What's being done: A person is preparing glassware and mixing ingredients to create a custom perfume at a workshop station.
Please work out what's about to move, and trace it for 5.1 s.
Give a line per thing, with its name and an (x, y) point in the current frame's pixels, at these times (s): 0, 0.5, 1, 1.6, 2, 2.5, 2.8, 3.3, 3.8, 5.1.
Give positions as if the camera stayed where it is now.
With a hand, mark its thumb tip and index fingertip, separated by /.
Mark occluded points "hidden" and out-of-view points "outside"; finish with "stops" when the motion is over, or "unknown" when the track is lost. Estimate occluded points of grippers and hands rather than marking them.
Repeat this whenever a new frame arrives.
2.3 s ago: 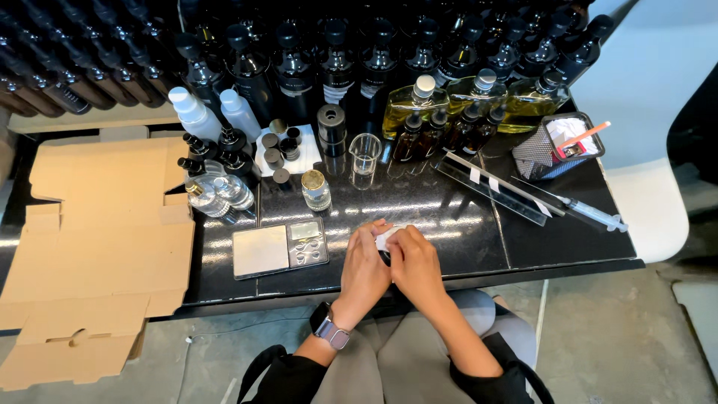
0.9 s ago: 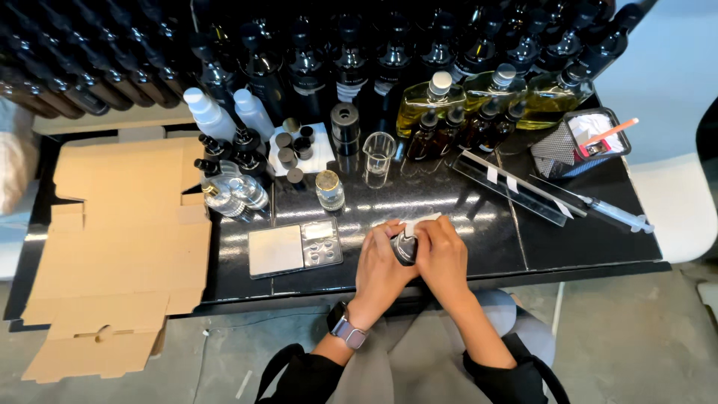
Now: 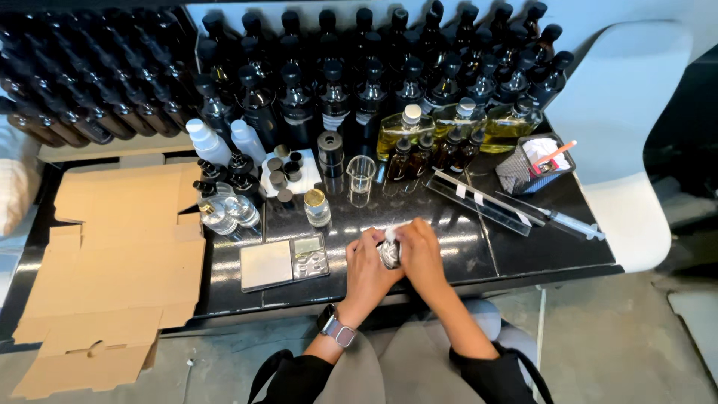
white tissue: (393, 232) (394, 246) (406, 244) (396, 252) (411, 247) (400, 232) (398, 236) (413, 241) (397, 242) (399, 239)
right hand: (399, 237)/(396, 239) (399, 250)/(396, 255) (408, 248)/(401, 256) (402, 252)/(396, 261) (413, 249)/(408, 258) (407, 238)/(401, 247) (402, 243)/(398, 251) (412, 247)/(407, 255) (398, 249)/(394, 256) (401, 243)/(397, 250)

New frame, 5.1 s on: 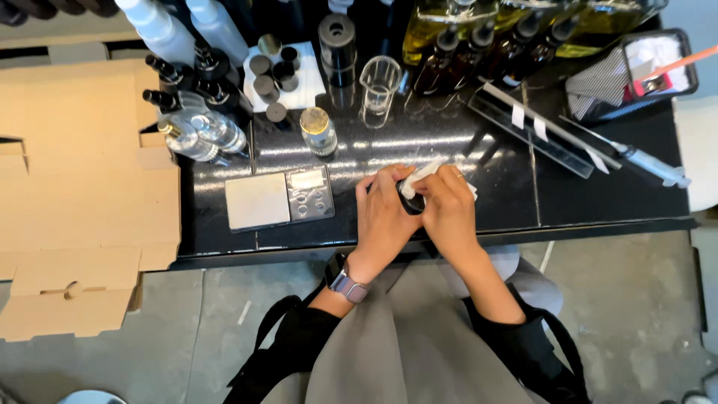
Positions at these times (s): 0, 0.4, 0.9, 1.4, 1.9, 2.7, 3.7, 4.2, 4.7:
white tissue: (422, 176) (418, 176) (420, 175) (421, 174) (424, 184) (417, 181) (423, 193) (446, 178) (421, 171)
right hand: (423, 181)/(418, 190) (422, 178)/(418, 190) (420, 179)/(417, 187) (419, 179)/(418, 188) (425, 186)/(420, 196) (423, 182)/(418, 191) (425, 190)/(419, 202) (442, 180)/(435, 191) (424, 178)/(419, 187)

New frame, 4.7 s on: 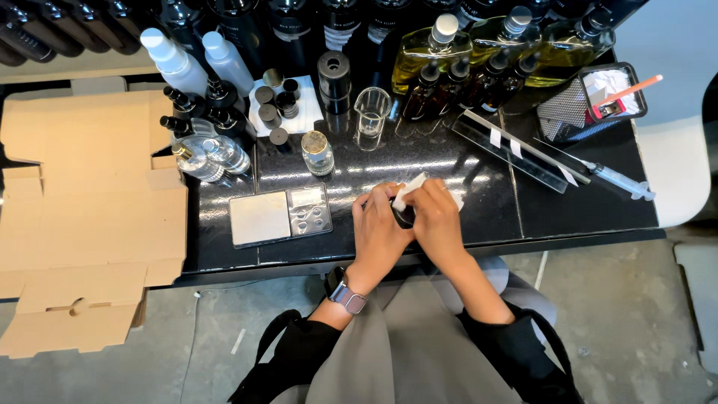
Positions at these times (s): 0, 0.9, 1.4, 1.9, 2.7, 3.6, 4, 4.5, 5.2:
white tissue: (412, 189) (522, 186) stops
amber dropper bottle: (448, 91) (448, 91) (453, 95) (474, 155) (450, 228) (425, 219) (405, 218) (387, 204) (388, 205)
left hand: (422, 223)/(395, 202) (426, 224)/(405, 181) (426, 229)/(404, 186) (435, 224)/(399, 169) (412, 214)/(436, 223) (396, 199)/(411, 237) (378, 205)/(393, 229) (355, 208)/(376, 206) (354, 210)/(376, 207)
right hand: (415, 196)/(411, 205) (603, 125)/(590, 115) (455, 89)/(454, 63) (506, 145)/(515, 120) (516, 221)/(501, 204) (483, 204)/(479, 198) (511, 187)/(505, 177) (508, 185)/(501, 177) (500, 183)/(492, 176)

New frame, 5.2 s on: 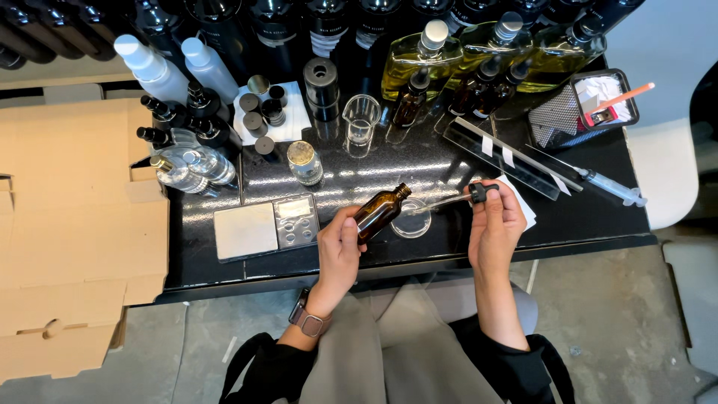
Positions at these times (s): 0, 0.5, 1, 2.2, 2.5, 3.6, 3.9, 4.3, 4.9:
amber dropper bottle: (379, 213) (383, 222) (407, 237) (409, 242) (410, 241) (439, 102) stops
amber dropper bottle: (409, 102) (409, 102) (409, 102) (409, 102) (409, 102) (409, 102) (409, 102) (408, 107) (426, 214)
left hand: (344, 219)/(366, 215) (345, 227)/(369, 225) (367, 236)/(391, 237) (368, 232)/(390, 236) (376, 236)/(394, 234) (417, 245)/(385, 194) (418, 246)/(388, 195) (411, 239)/(394, 198) (414, 242)/(394, 189)
right hand: (492, 189)/(485, 182) (511, 189)/(503, 180) (464, 211)/(463, 194) (461, 239)/(450, 213) (466, 226)/(442, 206) (437, 92)/(449, 69) (435, 83)/(449, 52) (409, 101)/(415, 77) (459, 206)/(465, 182)

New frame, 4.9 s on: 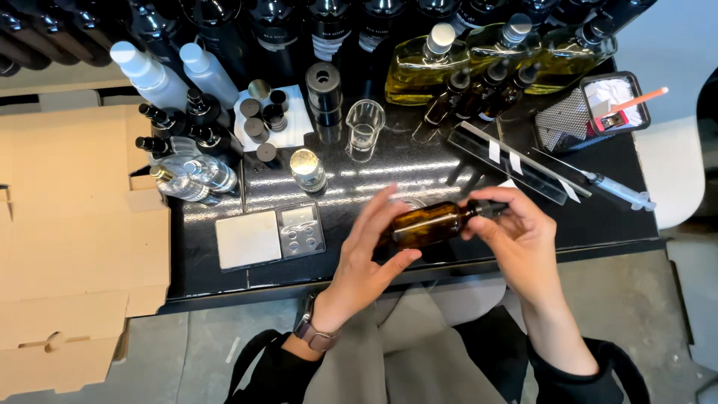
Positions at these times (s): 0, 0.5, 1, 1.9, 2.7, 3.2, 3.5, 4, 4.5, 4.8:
amber dropper bottle: (432, 223) (426, 248) (425, 249) (381, 219) (387, 229) (396, 232) (408, 248) (418, 253) (427, 259) (433, 266)
left hand: (421, 253)/(400, 199) (391, 226)/(421, 244) (392, 239)/(414, 248) (352, 222)/(369, 226) (358, 228)/(375, 233) (368, 233)/(384, 234) (387, 252)/(392, 239) (405, 264)/(408, 237) (415, 274)/(418, 235) (419, 281)/(421, 240)
right hand: (466, 215)/(473, 191) (471, 250)/(475, 219) (524, 239)/(518, 225) (493, 208)/(487, 202) (525, 204)/(517, 195) (497, 212)/(494, 200) (467, 222)/(467, 233) (471, 249)/(464, 243) (503, 256)/(472, 223) (484, 256)/(464, 258)

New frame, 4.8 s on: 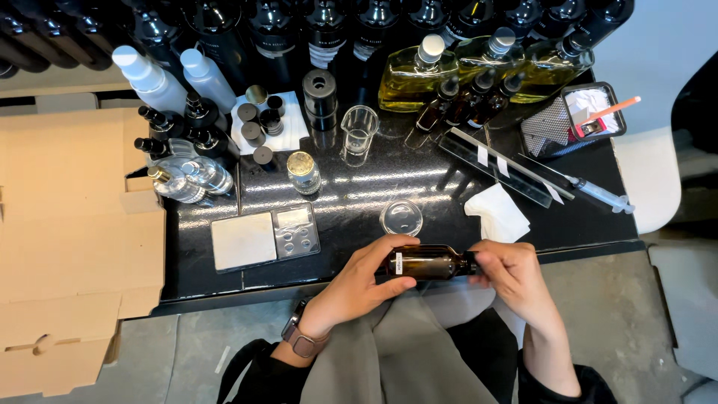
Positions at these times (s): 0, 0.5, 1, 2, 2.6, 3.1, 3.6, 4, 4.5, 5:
amber dropper bottle: (427, 263) (421, 246) (411, 118) stops
white paper blotter strips: hidden hidden hidden hidden (463, 296) (462, 281) (457, 274) (455, 272) stops
left hand: (414, 278)/(416, 239) (412, 268)/(409, 225) (415, 257)/(383, 194) (421, 241)/(389, 194) (457, 318)/(468, 291) (453, 303)/(457, 280) (449, 297)/(450, 274) (447, 294)/(448, 271) (444, 284)/(445, 265) (445, 286)/(446, 266)
right hand: (476, 253)/(457, 257) (449, 248)/(449, 222) (412, 123)/(419, 98) (591, 107)/(594, 108) (487, 281)/(476, 291) (464, 293)/(465, 270) (463, 281)/(460, 261) (465, 277)/(460, 258) (464, 271)/(458, 255) (459, 275)/(460, 260)

